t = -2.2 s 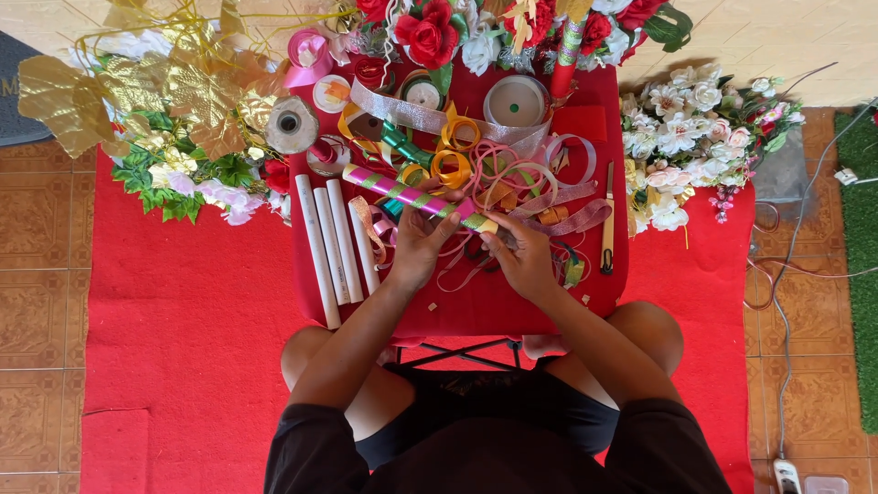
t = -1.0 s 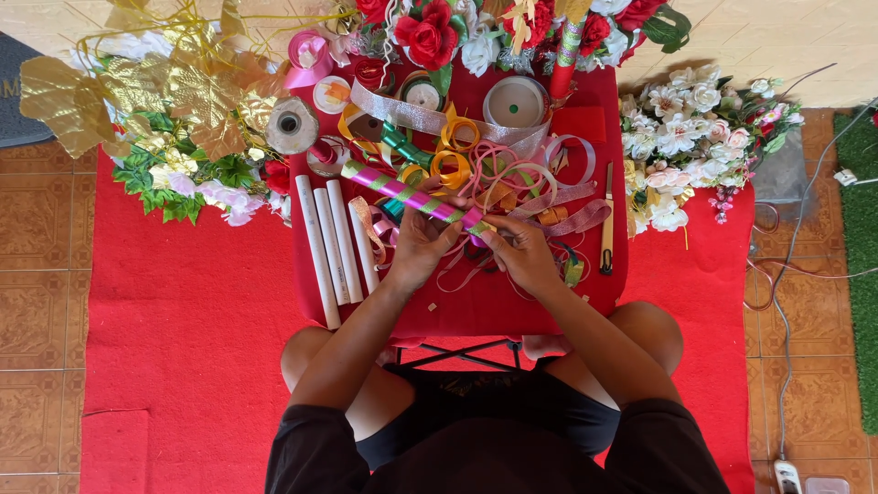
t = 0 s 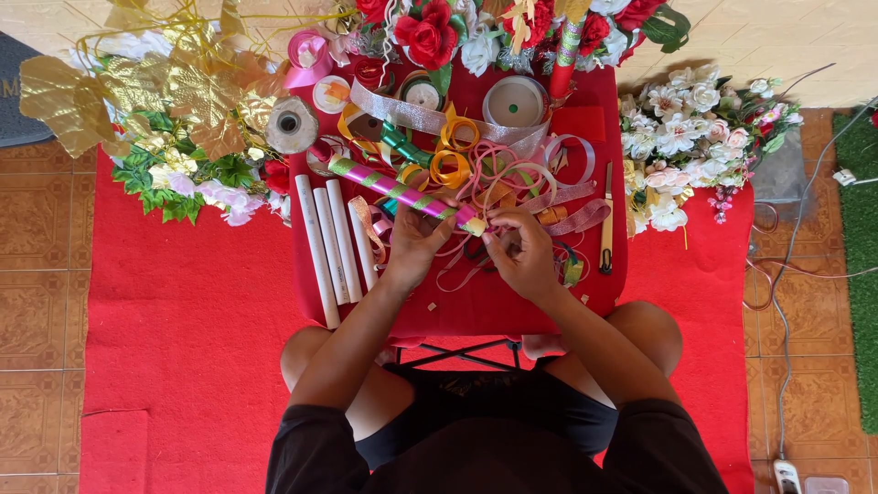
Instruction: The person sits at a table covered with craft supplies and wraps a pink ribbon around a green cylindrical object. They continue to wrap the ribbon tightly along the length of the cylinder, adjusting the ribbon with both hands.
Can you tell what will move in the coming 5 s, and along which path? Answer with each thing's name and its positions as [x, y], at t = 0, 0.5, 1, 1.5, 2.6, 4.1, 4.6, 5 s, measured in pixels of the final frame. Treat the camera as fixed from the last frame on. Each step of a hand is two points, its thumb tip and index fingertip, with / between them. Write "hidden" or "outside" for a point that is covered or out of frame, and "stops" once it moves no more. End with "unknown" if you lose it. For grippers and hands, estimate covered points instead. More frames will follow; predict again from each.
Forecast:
left hand: [456, 222]/[426, 174] [455, 223]/[431, 173] [446, 215]/[429, 175] [446, 212]/[425, 176] [455, 215]/[422, 177] [464, 234]/[445, 182] [452, 214]/[426, 178] [455, 216]/[431, 182]
right hand: [490, 231]/[495, 223] [494, 240]/[490, 226] [490, 240]/[488, 217] [468, 247]/[475, 241] [481, 239]/[479, 238] [487, 221]/[493, 222] [485, 233]/[489, 232] [489, 231]/[492, 228]

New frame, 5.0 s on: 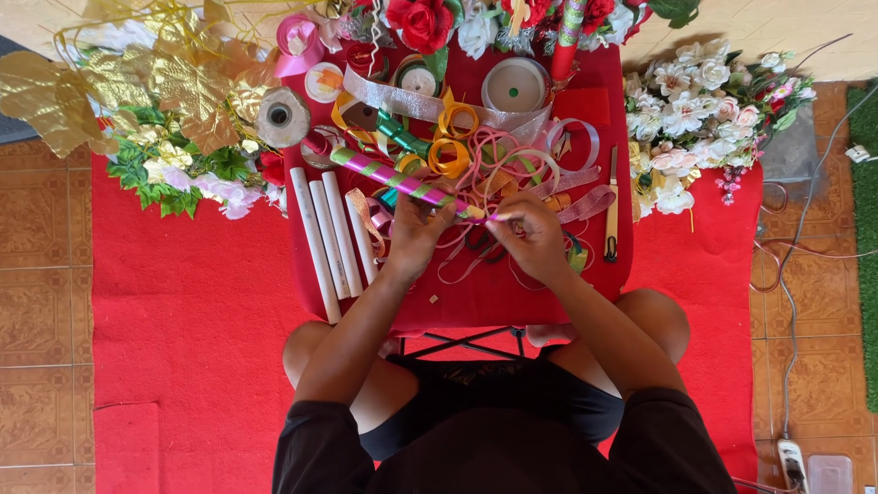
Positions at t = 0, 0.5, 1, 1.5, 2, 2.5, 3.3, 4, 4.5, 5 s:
left hand: [455, 208]/[429, 173] [463, 214]/[440, 178] [457, 212]/[437, 179] [455, 209]/[434, 174] [453, 206]/[432, 173] [459, 213]/[439, 176] [464, 216]/[442, 176] [465, 222]/[444, 177] stops
right hand: [489, 223]/[492, 220] [498, 207]/[506, 211] [491, 220]/[500, 217] [472, 245]/[476, 240] [481, 235]/[486, 237] [497, 220]/[502, 217] [503, 205]/[508, 205] [494, 208]/[500, 209] stops

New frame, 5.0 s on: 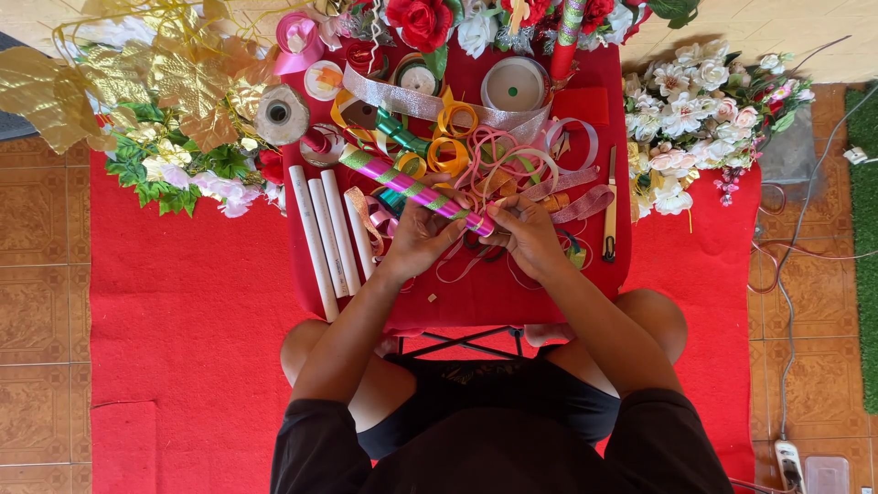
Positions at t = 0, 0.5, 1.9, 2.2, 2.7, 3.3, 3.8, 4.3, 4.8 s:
green cylindrical tube: [417, 191] [418, 190] [419, 195] [418, 196] [416, 191] [418, 188] [416, 184] [403, 180] [407, 183]
left hand: [465, 223]/[449, 175] [465, 221]/[449, 175] [465, 227]/[457, 184] [466, 228]/[457, 187] [463, 229]/[453, 188] [462, 226]/[453, 189] [457, 220]/[447, 187] [452, 205]/[434, 178] [452, 204]/[433, 178]
right hand: [492, 207]/[500, 210] [494, 205]/[498, 208] [486, 211]/[492, 212] [483, 214]/[487, 214] [483, 216]/[482, 214] [482, 216]/[474, 227] [485, 215]/[478, 224] [488, 234]/[485, 207] [474, 231]/[477, 204]

